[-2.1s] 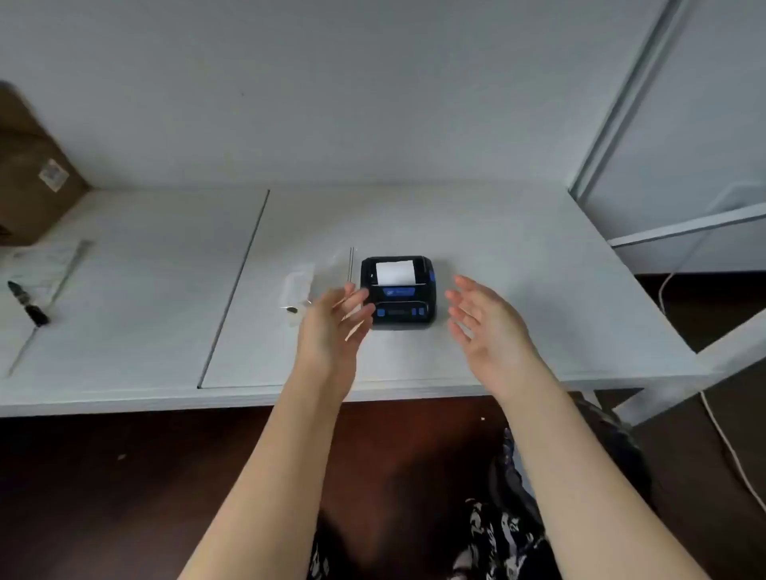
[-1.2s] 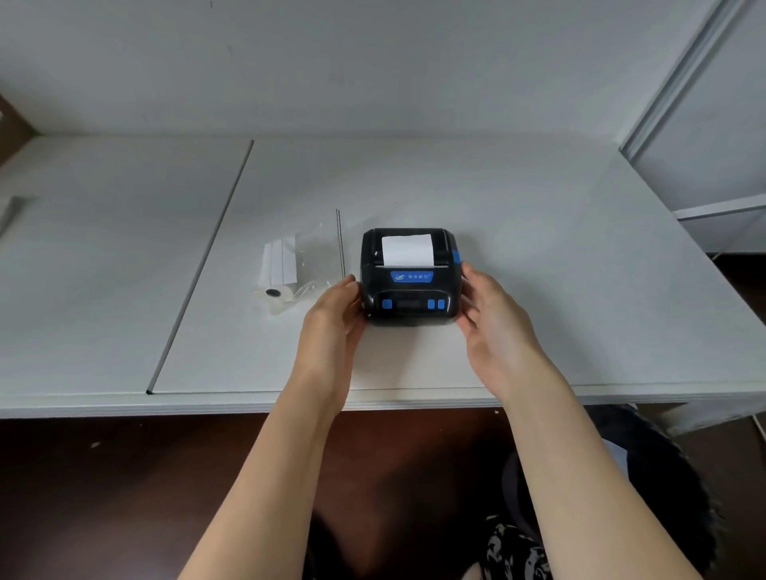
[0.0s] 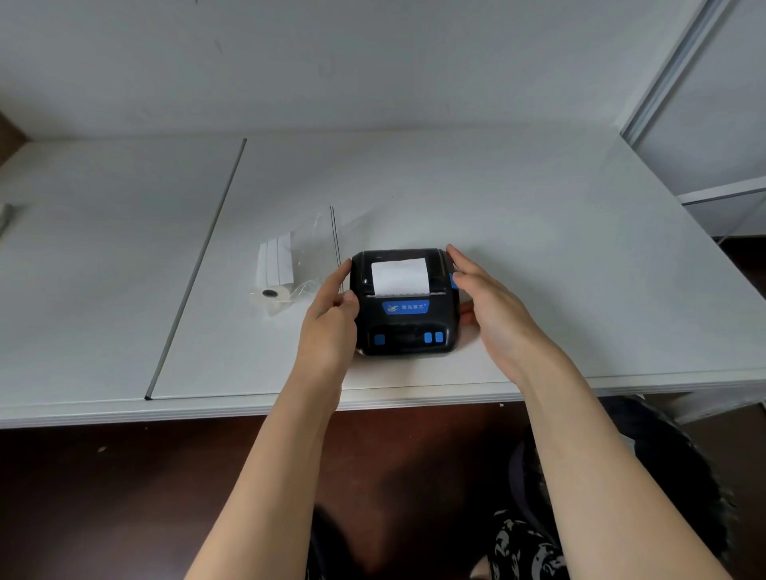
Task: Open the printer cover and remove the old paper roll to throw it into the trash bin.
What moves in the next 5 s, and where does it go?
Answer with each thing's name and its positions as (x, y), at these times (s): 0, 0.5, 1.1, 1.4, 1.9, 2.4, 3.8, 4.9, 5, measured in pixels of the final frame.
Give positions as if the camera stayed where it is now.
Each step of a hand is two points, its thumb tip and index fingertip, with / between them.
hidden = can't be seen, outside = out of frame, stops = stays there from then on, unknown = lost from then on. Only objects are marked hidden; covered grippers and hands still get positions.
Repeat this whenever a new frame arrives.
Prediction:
nearly used-up paper roll: (400, 277) (400, 277) (400, 277) (400, 277) (400, 277) (400, 277) (401, 276) (607, 304) (656, 351)
left hand: (346, 299)/(356, 254) (347, 294)/(358, 252) (347, 292)/(356, 253) (347, 294)/(357, 253) (349, 292)/(357, 255) (348, 291)/(360, 259) (368, 278)/(380, 275) (490, 299)/(511, 295) (551, 321)/(582, 334)
right hand: (457, 275)/(447, 244) (453, 278)/(445, 249) (454, 278)/(446, 249) (454, 279)/(449, 246) (452, 283)/(448, 250) (453, 287)/(440, 255) (432, 281)/(425, 267) (663, 311)/(670, 322) (728, 350)/(719, 357)

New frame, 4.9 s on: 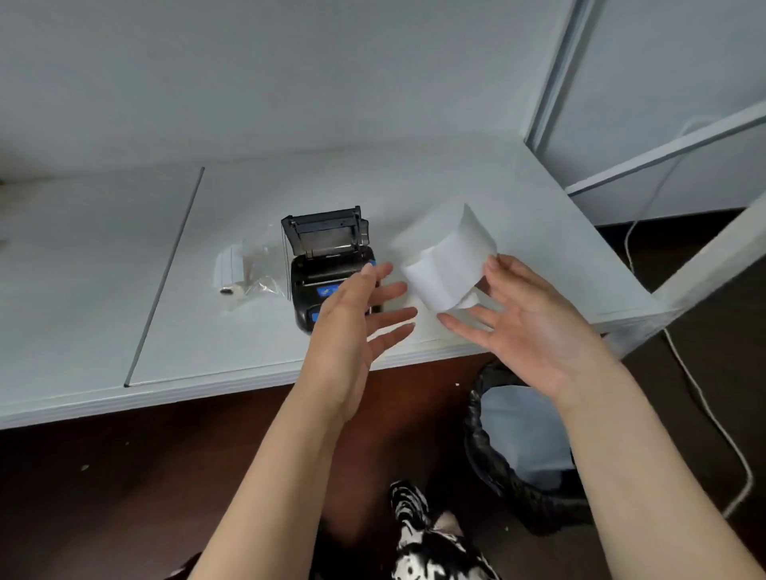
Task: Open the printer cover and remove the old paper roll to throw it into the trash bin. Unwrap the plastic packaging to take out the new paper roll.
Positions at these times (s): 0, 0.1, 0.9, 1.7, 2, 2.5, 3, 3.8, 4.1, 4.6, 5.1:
nearly used-up paper roll: (448, 263) (483, 291) (578, 431) hidden hidden hidden hidden hidden hidden hidden hidden
full white paper roll: (231, 273) (231, 273) (231, 273) (231, 273) (231, 273) (231, 273) (210, 288) (222, 323) (238, 336) (255, 340) (258, 340)
clear plastic zip bag: (256, 265) (256, 265) (256, 265) (256, 265) (256, 265) (256, 265) (224, 275) (247, 316) (260, 329) (272, 337) (271, 338)
left hand: (372, 268)/(395, 267) (412, 278)/(442, 288) (579, 326)/(578, 340) (246, 304)/(271, 294) (234, 290)/(240, 278) (253, 309)/(267, 294) (218, 290)/(217, 294) (219, 268)/(222, 289) (248, 274)/(238, 286) (267, 287)/(274, 294) (280, 287)/(278, 295)
right hand: (481, 263)/(483, 269) (520, 284)/(519, 290) (633, 391)/(643, 392) (388, 263)/(363, 245) (313, 256)/(286, 252) (286, 261)/(259, 263) (269, 295)/(259, 299) (238, 289)/(237, 288) (241, 308)/(239, 304) (271, 273)/(262, 268) (263, 270)/(261, 274)

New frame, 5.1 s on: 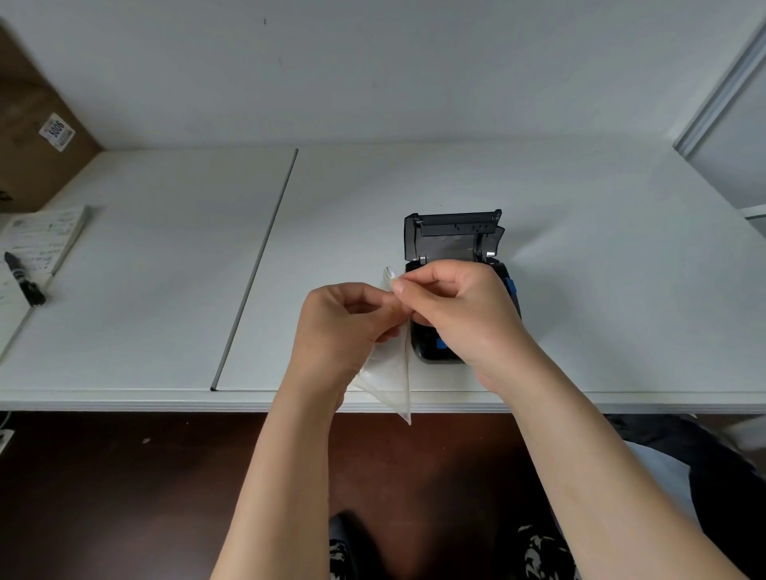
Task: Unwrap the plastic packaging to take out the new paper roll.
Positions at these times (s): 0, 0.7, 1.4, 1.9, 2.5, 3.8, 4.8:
full white paper roll: (373, 364) (368, 370) (373, 364) (376, 356) (378, 349) (379, 354) (313, 326)
clear plastic zip bag: (388, 362) (383, 363) (387, 351) (390, 341) (392, 330) (399, 320) (336, 304)
left hand: (408, 302)/(405, 311) (395, 300)/(394, 309) (394, 295)/(394, 295) (405, 289)/(405, 297) (383, 277)/(388, 291) (401, 287)/(398, 305) (282, 255)/(287, 275)
right hand: (394, 279)/(391, 284) (406, 278)/(395, 289) (395, 271)/(396, 289) (411, 283)/(402, 289) (407, 279)/(405, 278) (419, 291)/(416, 285) (388, 311)/(372, 310)

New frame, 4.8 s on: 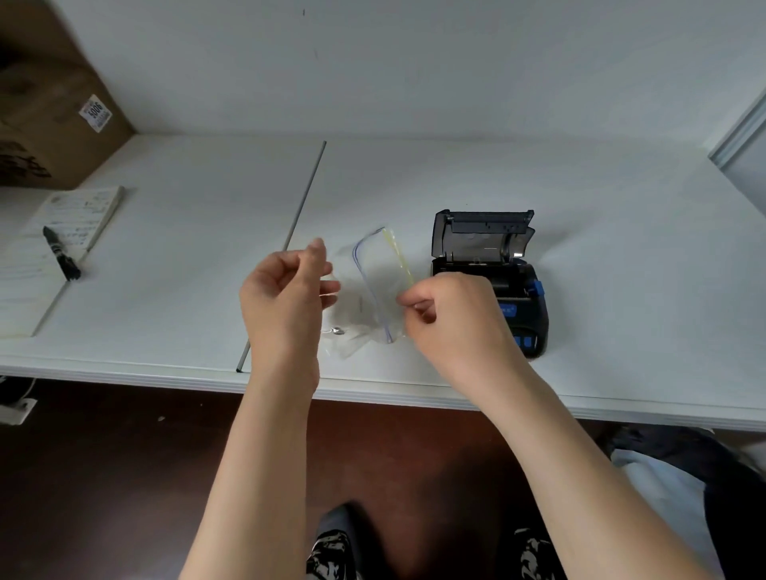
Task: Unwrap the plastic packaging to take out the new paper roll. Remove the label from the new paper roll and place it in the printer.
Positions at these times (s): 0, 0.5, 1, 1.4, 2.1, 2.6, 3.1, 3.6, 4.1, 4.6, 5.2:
full white paper roll: (341, 315) (350, 302) (364, 305) (372, 283) (399, 273) (444, 251) (455, 250) (474, 237) (483, 247) (467, 246) (466, 254)
clear plastic zip bag: (366, 294) (378, 294) (381, 301) (390, 289) (395, 285) (365, 264) (320, 280) (307, 284) stops
left hand: (316, 243)/(321, 263) (339, 285)/(337, 309) (376, 295)/(352, 301) (380, 282)/(375, 282) (368, 266)/(372, 281) (333, 265)/(335, 272) (312, 274)/(262, 277) (433, 255)/(437, 227) (475, 250)/(465, 225) (461, 246)/(445, 254) (470, 261)/(441, 269)
right hand: (416, 305)/(399, 303) (408, 318)/(406, 328) (399, 322)/(386, 296) (389, 316)/(378, 256) (394, 309)/(407, 240) (443, 272)/(454, 216) (454, 267)/(467, 216) (497, 229)/(466, 235) (538, 205)/(479, 281) (456, 289)/(470, 199) (451, 287)/(459, 214)

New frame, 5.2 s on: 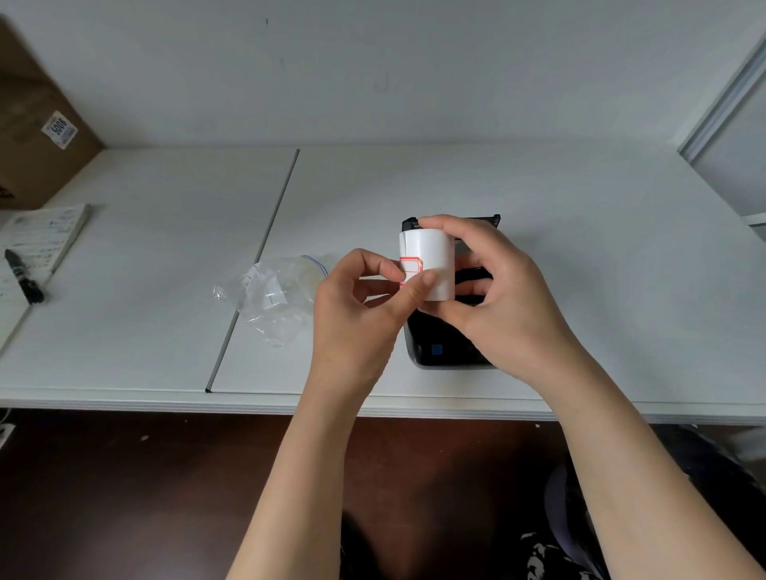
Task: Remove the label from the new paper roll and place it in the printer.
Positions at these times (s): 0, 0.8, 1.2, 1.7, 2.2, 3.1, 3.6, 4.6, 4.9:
full white paper roll: (427, 264) (435, 262) (434, 261) (441, 249) (441, 259) (467, 255) (466, 265) (456, 285) (459, 285)
left hand: (431, 271)/(402, 281) (415, 260)/(412, 280) (406, 259)/(406, 275) (393, 271)/(393, 254) (412, 282)/(415, 248) (431, 278)/(437, 267) (425, 300)/(441, 290) (431, 312)/(446, 309) (429, 309)/(442, 311)
right hand: (416, 298)/(419, 224) (423, 298)/(425, 218) (423, 296)/(427, 213) (451, 274)/(452, 199) (447, 266)/(452, 239) (479, 266)/(479, 222) (479, 271)/(482, 238) (478, 282)/(460, 266) (491, 276)/(478, 256)

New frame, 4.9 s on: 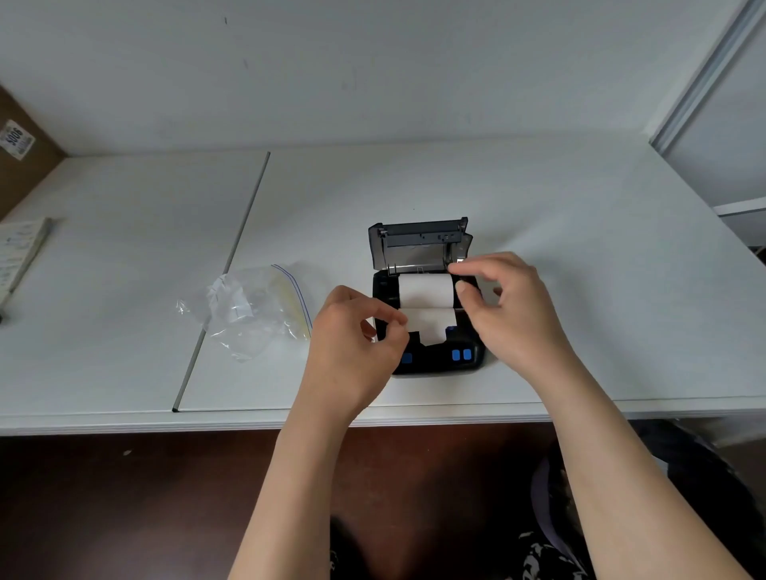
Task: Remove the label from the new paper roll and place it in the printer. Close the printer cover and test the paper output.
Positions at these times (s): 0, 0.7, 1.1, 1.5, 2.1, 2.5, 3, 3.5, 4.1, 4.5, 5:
left hand: (397, 317)/(411, 319) (403, 317)/(404, 302) (399, 305)/(409, 304) (395, 306)/(403, 308) (382, 298)/(392, 307) (374, 280)/(371, 293) (378, 284)/(387, 289) (381, 293)/(386, 290) stops
right hand: (461, 280)/(447, 260) (444, 268)/(439, 291) (462, 239)/(478, 203) (473, 237)/(464, 223) (466, 269)/(473, 254) (462, 279)/(469, 267) (464, 278)/(458, 277) stops

